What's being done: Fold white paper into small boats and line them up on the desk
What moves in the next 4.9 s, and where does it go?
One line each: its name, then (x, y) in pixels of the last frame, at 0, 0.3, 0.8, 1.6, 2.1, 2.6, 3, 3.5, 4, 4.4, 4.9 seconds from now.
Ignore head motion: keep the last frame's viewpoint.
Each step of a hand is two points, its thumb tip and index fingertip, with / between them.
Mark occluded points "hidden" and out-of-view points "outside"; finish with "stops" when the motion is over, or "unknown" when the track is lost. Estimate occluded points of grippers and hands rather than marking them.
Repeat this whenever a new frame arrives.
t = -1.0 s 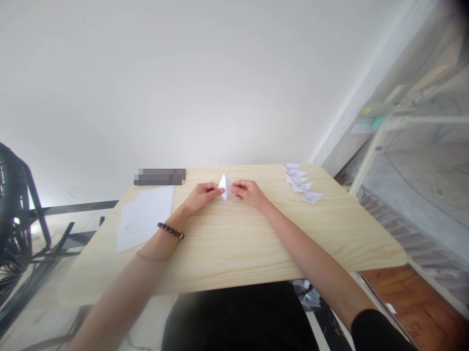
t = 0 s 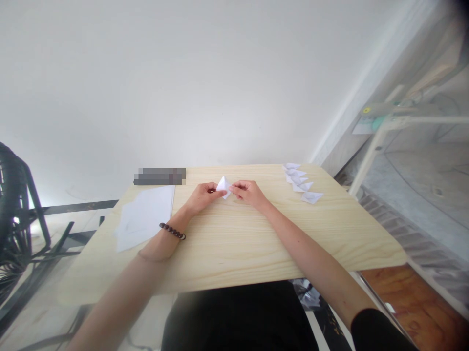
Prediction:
left hand: (226, 193)/(223, 194) (226, 192)/(223, 193) (227, 195)/(225, 193) (224, 190)/(226, 190) (221, 187)/(222, 191) (222, 188)/(222, 191) (223, 194)/(225, 195) (222, 194)/(225, 192) (224, 197)/(223, 189) (217, 192)/(217, 189) (216, 188)/(216, 188)
right hand: (232, 190)/(231, 192) (232, 189)/(231, 192) (234, 187)/(233, 191) (233, 189)/(232, 193) (234, 185)/(231, 191) (233, 185)/(230, 190) (235, 182)/(231, 176) (235, 188)/(233, 185) (235, 197)/(234, 188) (237, 192)/(235, 190) (238, 187)/(235, 185)

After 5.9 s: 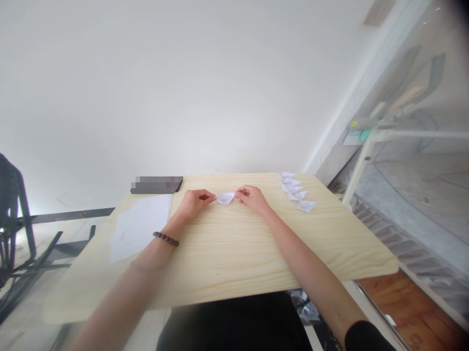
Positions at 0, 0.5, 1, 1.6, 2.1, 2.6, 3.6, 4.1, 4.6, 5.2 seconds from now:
white paper boat: (225, 198) (227, 198) (229, 199) (272, 199) (308, 217) stops
left hand: (216, 199)/(215, 199) (218, 199)/(217, 191) (220, 200)/(220, 199) (226, 203)/(227, 201) (228, 203)/(230, 202) (228, 205)/(230, 201) (162, 188)/(165, 183) (159, 197)/(162, 188) (172, 204)/(164, 199) (165, 216)/(159, 198)
right hand: (236, 194)/(236, 195) (238, 196)/(238, 198) (239, 194)/(238, 193) (284, 196)/(284, 198) (315, 214)/(320, 216) (292, 200)/(296, 202) (226, 197)/(221, 196) stops

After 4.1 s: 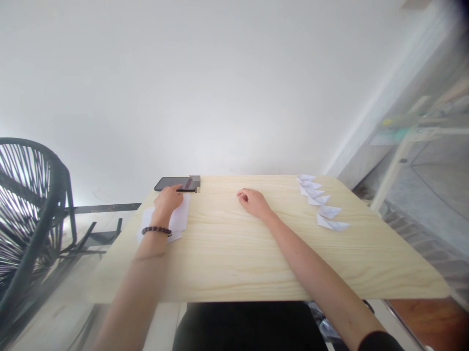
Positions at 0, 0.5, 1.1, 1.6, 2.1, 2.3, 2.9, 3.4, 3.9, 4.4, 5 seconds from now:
white paper sheet: (177, 214) (176, 214) (175, 213) (173, 213) (172, 212) (170, 208) (183, 198) (227, 201) (233, 195) (236, 190) (244, 198)
left hand: (179, 195)/(181, 186) (191, 202)/(183, 197) (185, 214)/(178, 196) (185, 212)/(176, 196) (181, 205)/(178, 197) (180, 200)/(177, 193) (195, 191)/(195, 187) (230, 205)/(230, 199) (231, 207)/(229, 192) (216, 185)/(226, 193) (231, 198)/(230, 196)
right hand: (242, 198)/(238, 197) (242, 198)/(238, 196) (242, 199)/(238, 197) (242, 199)/(238, 197) (242, 199)/(238, 197) (242, 199)/(238, 197) (239, 197)/(237, 197) (238, 191)/(232, 199) (243, 189)/(241, 192) (249, 188)/(249, 192) (247, 196)/(244, 196)

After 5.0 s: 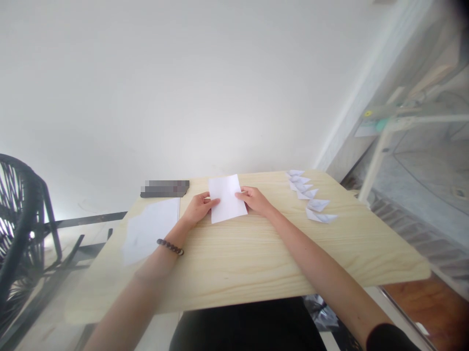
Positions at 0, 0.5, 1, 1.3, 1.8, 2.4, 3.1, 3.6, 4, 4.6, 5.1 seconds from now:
white paper sheet: (227, 199) (227, 196) (226, 196) (228, 201) (226, 204) (226, 207) (226, 207) (226, 208) (226, 210) (227, 215) (225, 211)
right hand: (237, 195)/(234, 196) (239, 197)/(234, 194) (239, 200)/(233, 192) (240, 197)/(233, 191) (243, 194)/(232, 189) (235, 200)/(231, 195) (235, 202)/(231, 196) (234, 203)/(231, 196) (234, 204)/(231, 199) (233, 203)/(231, 204) (241, 200)/(241, 204)

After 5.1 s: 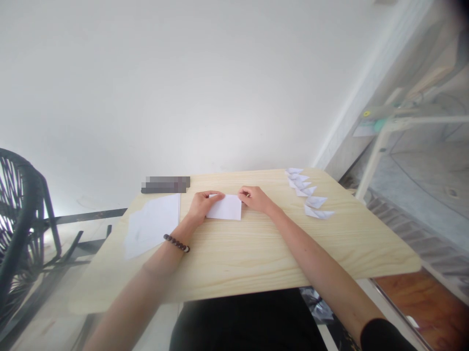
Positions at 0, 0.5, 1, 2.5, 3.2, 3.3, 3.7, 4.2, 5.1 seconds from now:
white paper sheet: (224, 208) (223, 205) (231, 209) (237, 207) (233, 211) (233, 211) (230, 208) (229, 210) (228, 212)
right hand: (241, 197)/(240, 201) (243, 190)/(238, 195) (235, 198)/(232, 200) (239, 196)/(238, 199) (235, 199)/(233, 201) (235, 198)/(234, 201) (236, 197)/(234, 199) (235, 199)/(234, 202) (235, 201)/(231, 203)

